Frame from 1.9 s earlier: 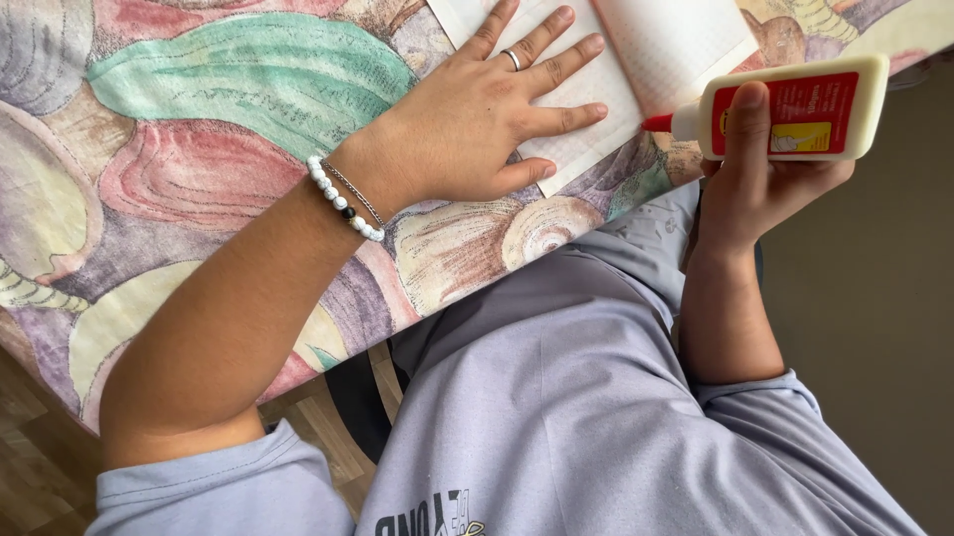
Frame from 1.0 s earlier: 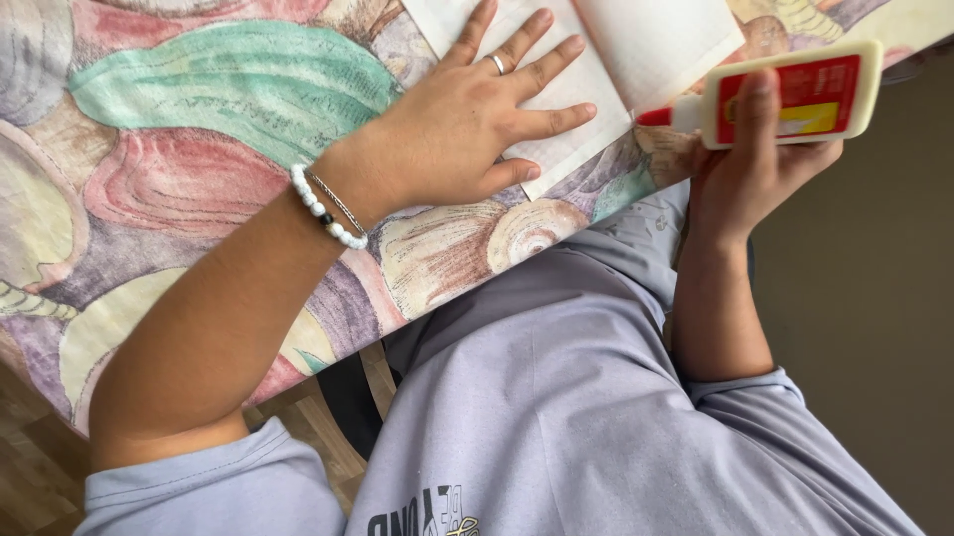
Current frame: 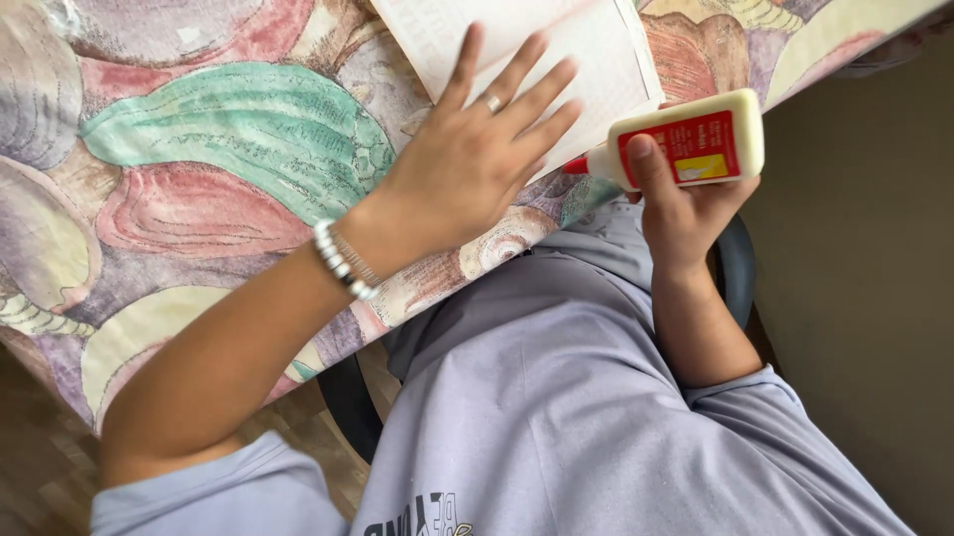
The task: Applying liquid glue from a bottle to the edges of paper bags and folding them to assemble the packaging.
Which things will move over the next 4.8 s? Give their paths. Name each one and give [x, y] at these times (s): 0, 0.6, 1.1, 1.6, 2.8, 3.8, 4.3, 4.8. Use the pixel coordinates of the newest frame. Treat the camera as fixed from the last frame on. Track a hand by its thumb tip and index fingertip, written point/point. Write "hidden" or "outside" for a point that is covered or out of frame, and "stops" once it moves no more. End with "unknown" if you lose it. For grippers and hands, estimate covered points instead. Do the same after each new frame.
white glue bottle with red nozzle: [678, 144] [623, 165] [599, 178] [597, 184] [634, 167] [731, 126] [792, 99] [823, 59]
orange and white paper bag: [544, 52] [523, 73] [518, 73] [520, 74] [523, 84] [530, 85] [525, 80] [526, 78]
left hand: [547, 147]/[580, 104] [494, 185]/[527, 128] stops
right hand: [640, 134]/[662, 137] [584, 158]/[615, 143] [569, 162]/[604, 144] [568, 168]/[600, 152] [613, 148]/[655, 137] [709, 112]/[770, 122] [778, 82]/[811, 104] [835, 29]/[845, 52]

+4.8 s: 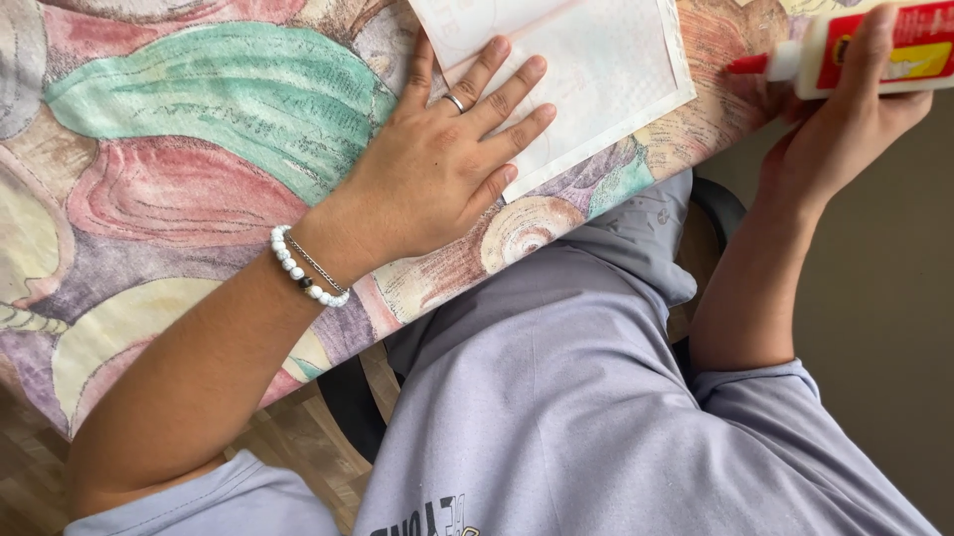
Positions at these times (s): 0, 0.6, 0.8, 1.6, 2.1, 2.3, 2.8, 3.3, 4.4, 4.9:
white glue bottle with red nozzle: [872, 49] [885, 10] stops
orange and white paper bag: [563, 57] [598, 81] [605, 101] [594, 259] [599, 127] [600, 129] [595, 144] [594, 154] [603, 80] [543, 14]
left hand: [517, 169]/[555, 112] [526, 190]/[549, 164] [530, 186]/[540, 169] [557, 183]/[567, 187] [538, 137]/[539, 120] [530, 142]/[526, 116] [553, 90]/[553, 60] [550, 106]/[547, 82] [547, 153]/[544, 136] outside
right hand: [888, 18]/[886, 44] [645, 57]/outside [647, 76]/outside [650, 171]/[595, 197] [796, 90]/outside [664, 54]/outside [663, 90]/outside [674, 108]/outside [717, 95]/[716, 80] [643, 40]/outside

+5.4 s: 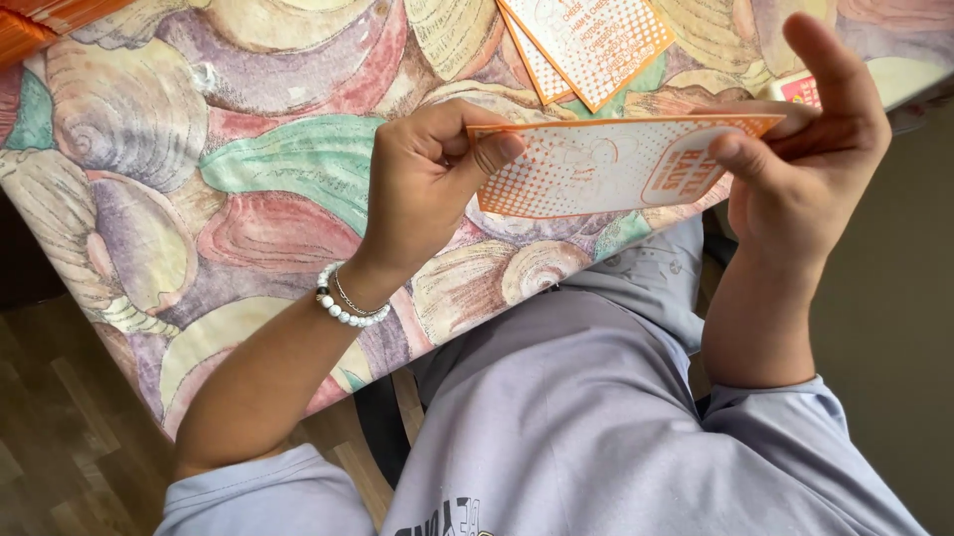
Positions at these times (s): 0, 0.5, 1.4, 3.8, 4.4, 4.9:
orange and white paper bag: [614, 165] [619, 164] [575, 196] hidden outside outside
orange and white paper bag: [593, 42] [593, 42] [593, 42] [593, 42] [568, 5] [527, 97]
left hand: [520, 142]/[512, 146] [520, 139]/[520, 137] [537, 279]/[533, 189] [554, 276]/[564, 198] [524, 116]/[548, 80] [527, 115]/[548, 76]
right hand: [725, 149]/[806, 29] [716, 129]/[819, 42] [577, 179]/[551, 164] unknown

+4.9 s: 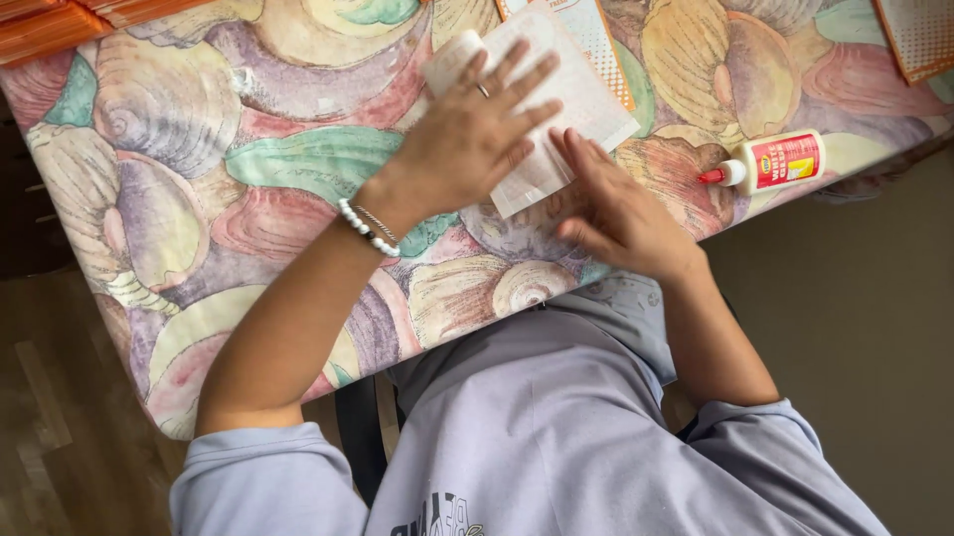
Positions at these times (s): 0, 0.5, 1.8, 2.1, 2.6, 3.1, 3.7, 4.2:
white glue bottle with red nozzle: [777, 162] [777, 162] [770, 163] [792, 134] [813, 124] [581, 228] [581, 240] [588, 238]
orange and white paper bag: [540, 104] [536, 115] [543, 138] [544, 141] [536, 143] [531, 143] [528, 148] [533, 151]
left hand: [533, 137]/[555, 106] [514, 194]/[538, 133] [537, 206]/[559, 157] [528, 229]/[561, 162] [520, 236]/[566, 169] stops
right hand: [560, 229]/[571, 138] [739, 180]/[715, 105] [788, 188]/[792, 148] [836, 119]/[825, 143] [783, 104]/[814, 109] [556, 223]/[577, 221] [560, 232]/[585, 242] [573, 235]/[632, 235]

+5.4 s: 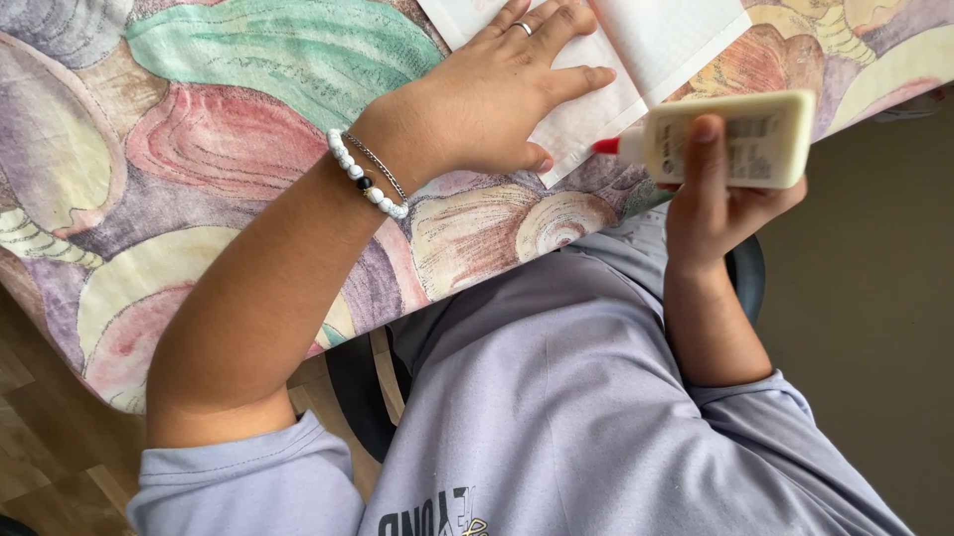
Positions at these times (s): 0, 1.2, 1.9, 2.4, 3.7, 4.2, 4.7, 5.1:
white glue bottle with red nozzle: [721, 140] [935, 96] [783, 147] [743, 174] [850, 137] [865, 123] [848, 133] [899, 115]
orange and white paper bag: [611, 45] [589, 82] [654, 59] [633, 73] [637, 73] [637, 68] stops
left hand: [543, 169]/[610, 75] [538, 151]/[601, 86] [626, 145]/[657, 78] [594, 186]/[631, 120] stops
right hand: [712, 123]/[776, 137] outside/[919, 81] [710, 156]/[803, 163] [676, 182]/[786, 191] [805, 128]/[876, 156] [816, 116]/[885, 142] [826, 116]/[919, 117] [872, 101]/[900, 131]

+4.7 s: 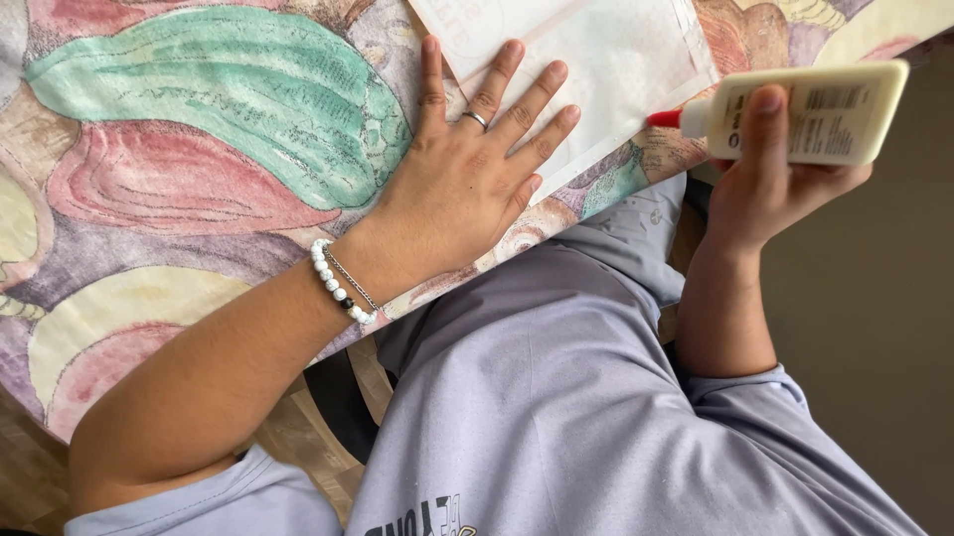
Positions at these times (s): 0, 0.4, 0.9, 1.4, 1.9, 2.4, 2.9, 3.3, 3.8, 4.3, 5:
white glue bottle with red nozzle: [797, 115] [854, 90] [891, 55] [943, 46] stops
orange and white paper bag: [575, 52] [570, 52] [562, 57] [584, 75] [605, 126] [570, 189] [670, 183] [616, 84] [608, 124] [641, 99] [580, 47]
left hand: [543, 185]/[581, 111] [543, 183]/[579, 110] [538, 193]/[575, 123] [532, 194]/[581, 165] [557, 204]/[563, 187] [526, 111]/[524, 177] [567, 150]/[580, 159] [506, 114]/[532, 97] [551, 87]/[563, 52] [566, 111]/[578, 85] outside
right hand: [789, 87]/[888, 82] [836, 68]/[872, 96] [898, 23]/[861, 56] [754, 7]/[772, 15] [651, 76]/outside [643, 178]/[624, 189] [939, 103]/outside [709, 28]/outside [672, 108]/outside [624, 104]/outside [632, 87]/outside

